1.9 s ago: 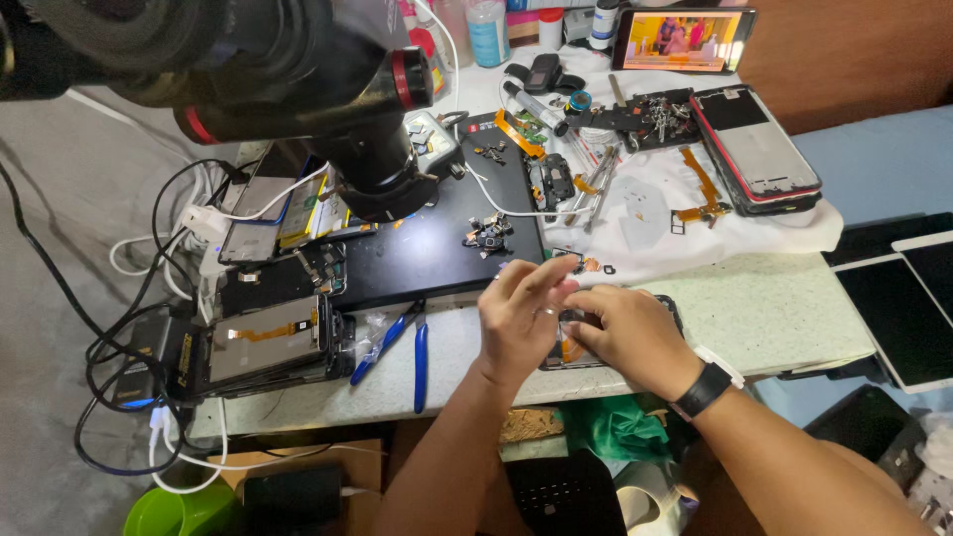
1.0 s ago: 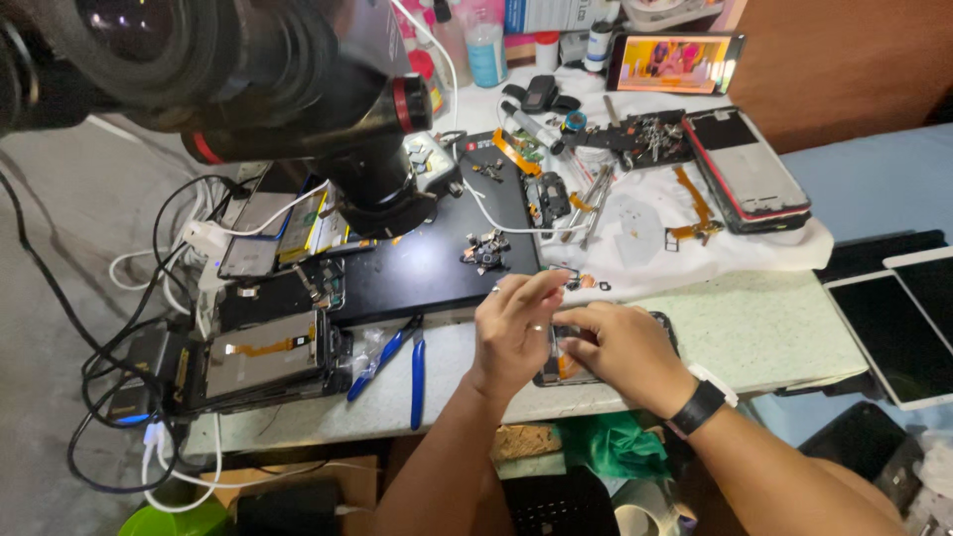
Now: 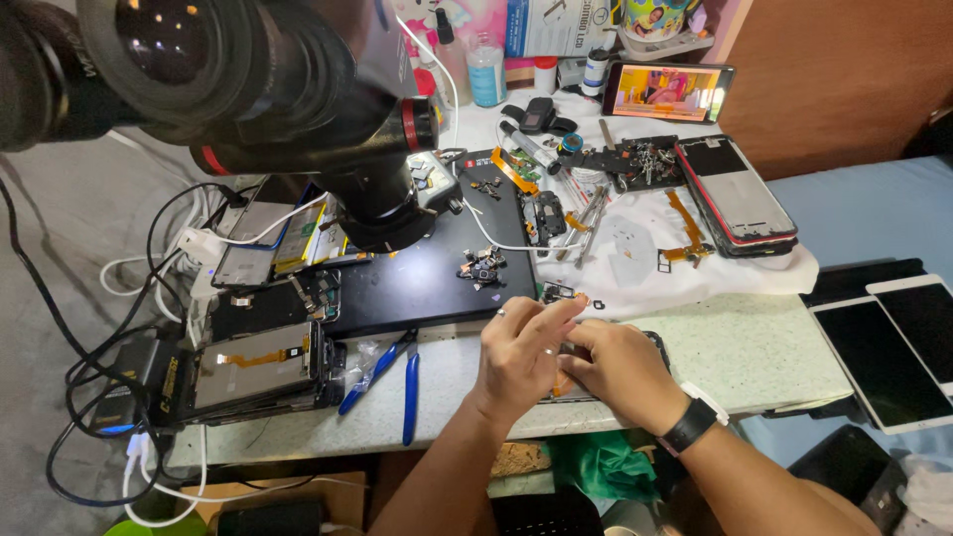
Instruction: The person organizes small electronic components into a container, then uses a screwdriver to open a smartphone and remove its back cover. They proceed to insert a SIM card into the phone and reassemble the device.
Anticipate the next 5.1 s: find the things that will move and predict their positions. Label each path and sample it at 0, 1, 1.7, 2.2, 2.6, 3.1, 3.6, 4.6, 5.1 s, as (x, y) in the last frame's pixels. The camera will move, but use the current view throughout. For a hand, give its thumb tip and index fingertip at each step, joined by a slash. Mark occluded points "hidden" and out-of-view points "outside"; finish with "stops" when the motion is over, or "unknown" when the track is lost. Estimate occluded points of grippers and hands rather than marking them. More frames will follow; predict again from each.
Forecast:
opened black smartphone: (596, 368) (596, 368) (596, 368) (596, 368) (606, 371) (603, 374) (595, 342) (560, 267) (604, 273)
red-capped precision screwdriver: hidden hidden hidden (494, 304) (484, 309) (573, 397) (578, 430) (504, 362) (574, 386)
left hand: (564, 323)/(577, 298) (542, 328)/(565, 296) (549, 323)/(555, 292) (495, 304)/(459, 265) (495, 337)/(481, 291) (578, 432)/(571, 388) (559, 377)/(556, 384) (560, 339)/(554, 341) (593, 363)/(591, 346)
right hand: (560, 363)/(559, 341) (557, 365)/(557, 344) (557, 363)/(552, 339) (562, 360)/(555, 327) (652, 431)/(625, 349) (655, 403)/(643, 355) (659, 313)/(646, 280) (551, 391)/(572, 301) (594, 326)/(611, 288)

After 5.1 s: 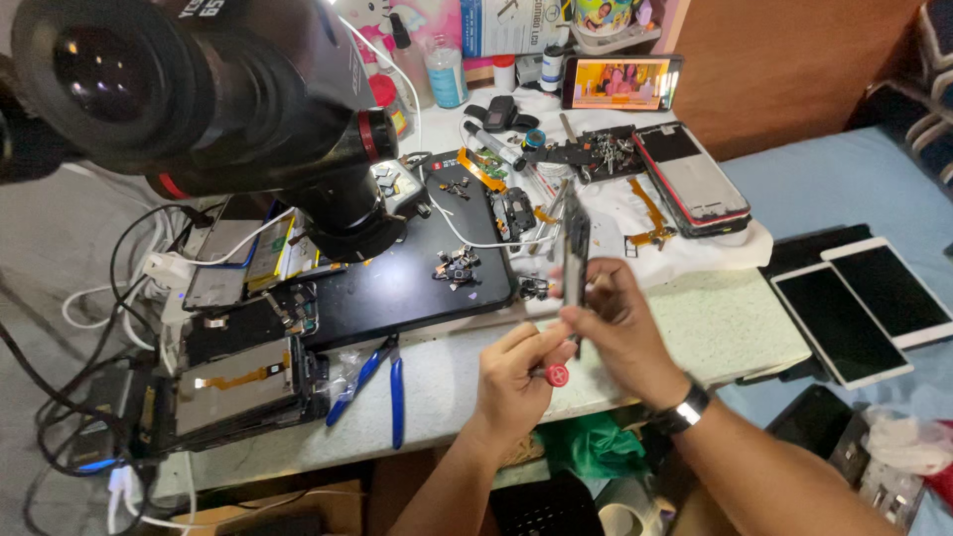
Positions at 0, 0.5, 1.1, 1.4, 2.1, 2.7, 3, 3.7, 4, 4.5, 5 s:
opened black smartphone: (573, 261) (682, 130) (670, 154) (673, 156) (687, 178) stops
red-capped precision screwdriver: (552, 374) (561, 387) (556, 383) (553, 385) (559, 395) (553, 334) (560, 334) (561, 328) (521, 320) (507, 397) (445, 430)
small clear jar with blue label: (447, 76) (447, 76) (447, 76) (447, 76) (447, 76) (447, 76) (447, 76) (477, 66) (527, 233) (530, 374) (460, 385)
left hand: (570, 349)/(566, 334) (568, 359)/(568, 348) (562, 356)/(560, 350) (557, 361)/(557, 354) (567, 364)/(552, 371) (538, 345)/(535, 340) (541, 351)/(544, 338) (542, 343)/(544, 335) (509, 338)/(503, 326) (522, 395)/(506, 334) (502, 402)/(443, 354)
right hand: (568, 313)/(581, 275) (667, 164)/(716, 137) (650, 190)/(702, 154) (653, 188)/(702, 150) (583, 256)/(583, 247) (601, 221)/(586, 218) (527, 70)/(525, 58) (466, 90)/(481, 80) (534, 276)/(561, 215) (526, 416)/(560, 336) (470, 298)/(467, 262)

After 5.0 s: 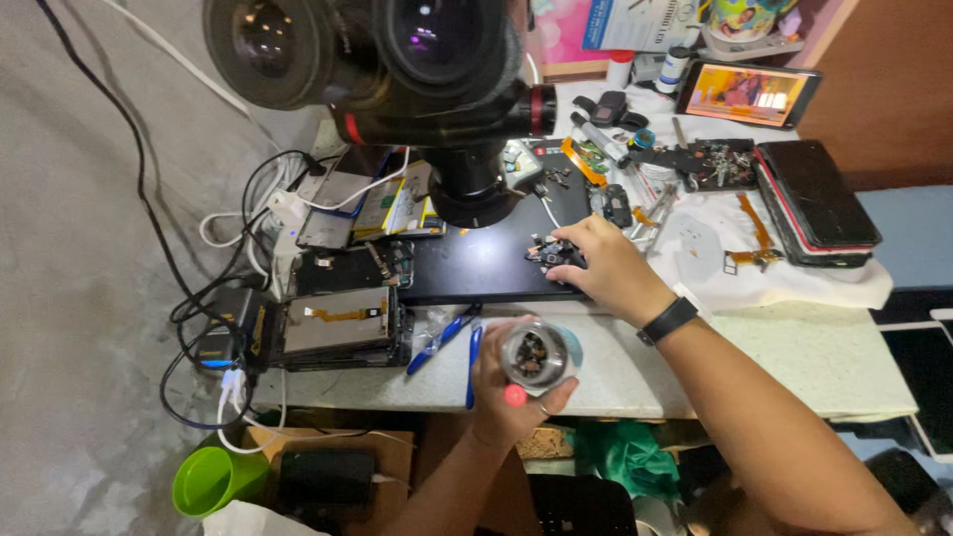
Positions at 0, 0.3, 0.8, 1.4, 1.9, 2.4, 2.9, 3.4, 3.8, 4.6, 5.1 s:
red-capped precision screwdriver: (514, 395) (524, 384) (528, 361) (521, 362) (528, 373) (526, 374) (529, 358) (536, 349) (537, 351) (536, 359) (536, 360)
small clear jar with blue label: (536, 354) (540, 349) (544, 328) (538, 330) (543, 335) (544, 335) (543, 326) (545, 323) (551, 323) stops
left hand: (573, 380)/(524, 322) (577, 374)/(528, 321) (572, 353)/(524, 298) (571, 352)/(519, 298) (576, 360)/(521, 305) (574, 362)/(523, 304) (573, 351)/(525, 297) (575, 353)/(530, 297) stops
right hand: (553, 275)/(556, 239) (545, 258)/(541, 239) (586, 278)/(581, 259) (586, 317)/(564, 297) (557, 179)/(549, 178) (554, 183)/(553, 177) (602, 204)/(596, 195) (564, 316)/(558, 298) (590, 252)/(568, 237) (555, 167)/(546, 162) (638, 236)/(638, 222)

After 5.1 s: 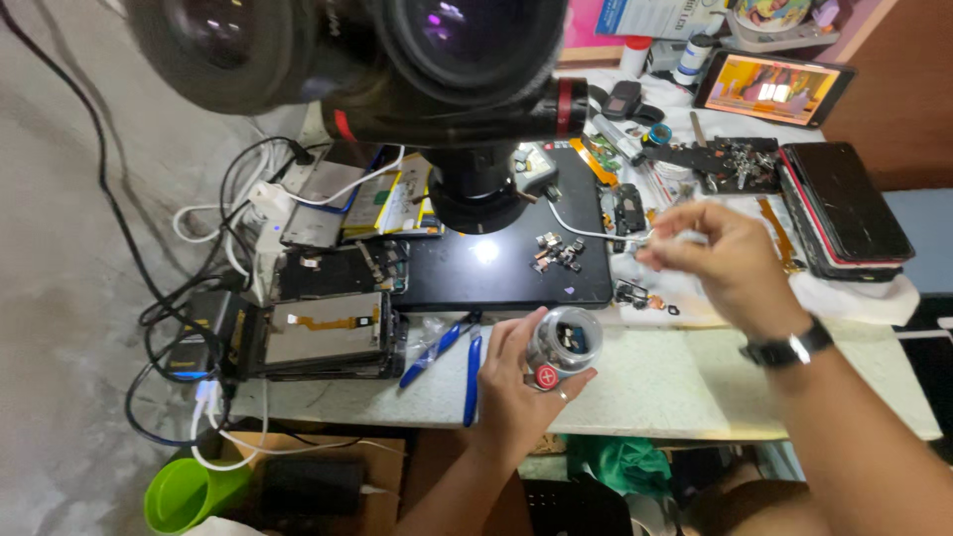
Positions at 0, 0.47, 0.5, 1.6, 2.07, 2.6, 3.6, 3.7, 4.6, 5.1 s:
red-capped precision screwdriver: (545, 378) (544, 379) (545, 379) (551, 379) (557, 386) (513, 384) (529, 364) (532, 363) (553, 372) (546, 373)
small clear jar with blue label: (564, 344) (564, 346) (565, 347) (570, 348) (571, 352) (540, 344) (549, 336) (550, 336) (563, 346) (567, 345)
tiny black electronic component: (643, 243) (643, 335) (644, 336) (656, 325) (588, 360) hidden hidden hidden hidden hidden
left hand: (588, 375)/(543, 312) (586, 378)/(545, 313) (587, 378)/(545, 313) (589, 381)/(550, 316) (589, 387)/(551, 319) (578, 372)/(520, 316) (582, 364)/(528, 306) (581, 364)/(530, 307) (591, 378)/(549, 312) (592, 381)/(548, 310)
right hand: (659, 247)/(658, 232) (649, 346)/(658, 304) (648, 347)/(657, 305) (668, 326)/(665, 315) (625, 380)/(600, 362) (590, 287)/(583, 255) (572, 227)/(565, 219) (580, 221)/(573, 215) (610, 362)/(578, 335) (607, 332)/(578, 307)

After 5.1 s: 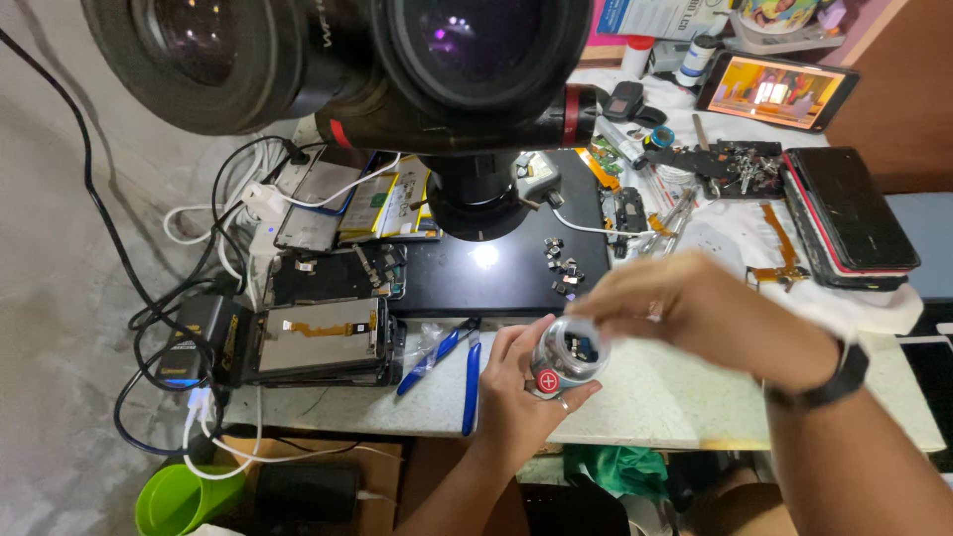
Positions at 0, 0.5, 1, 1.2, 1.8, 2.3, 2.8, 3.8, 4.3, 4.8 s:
curved orange flex cable: (597, 168) (603, 135) (686, 153) stops
right hand: (610, 341)/(581, 316) (617, 169)/(615, 160) (610, 212)/(614, 197) (626, 208)/(632, 199) (623, 214)/(620, 196) (609, 193)/(611, 189) (585, 204)/(582, 195) (610, 191)/(597, 166) (608, 188)/(595, 162) (576, 236)/(566, 216)

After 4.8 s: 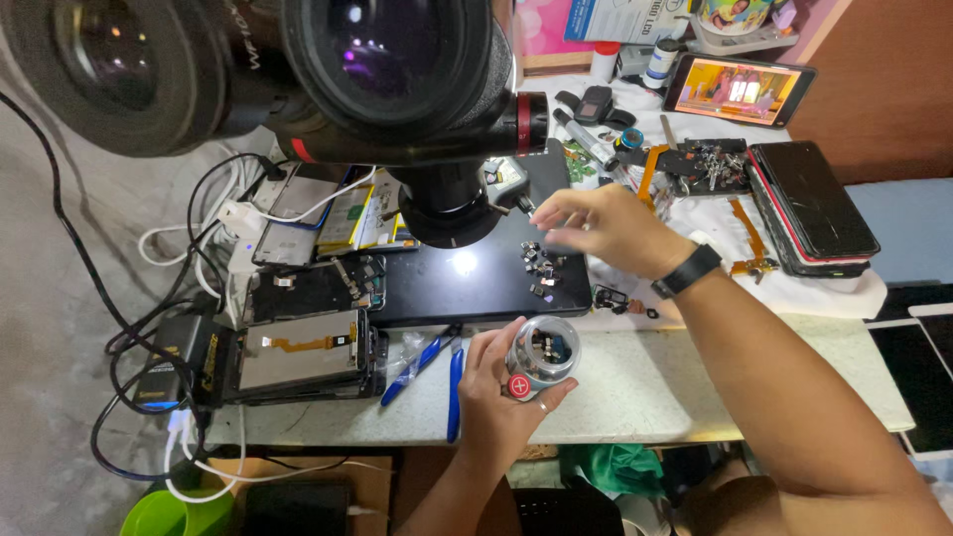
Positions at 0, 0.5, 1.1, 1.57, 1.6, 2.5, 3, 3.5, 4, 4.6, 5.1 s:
red-capped precision screwdriver: (518, 386) (517, 389) (517, 386) (518, 390) (519, 390) (526, 404) (527, 403) (526, 403) (513, 419) (517, 417) (522, 414)
white charging cable: (538, 220) (538, 220) (538, 220) (538, 220) (538, 220) (538, 220) (538, 220) (554, 232) (549, 211) (502, 274) (502, 274)
right hand: (553, 239)/(541, 220) (585, 221)/(570, 200) (586, 219)/(579, 198) (585, 215)/(585, 192) (582, 218)/(584, 195) (601, 217)/(617, 200) (601, 206)/(600, 201) (616, 243)/(619, 232) (569, 226)/(570, 224) (641, 212)/(649, 213) (644, 201)/(650, 198)

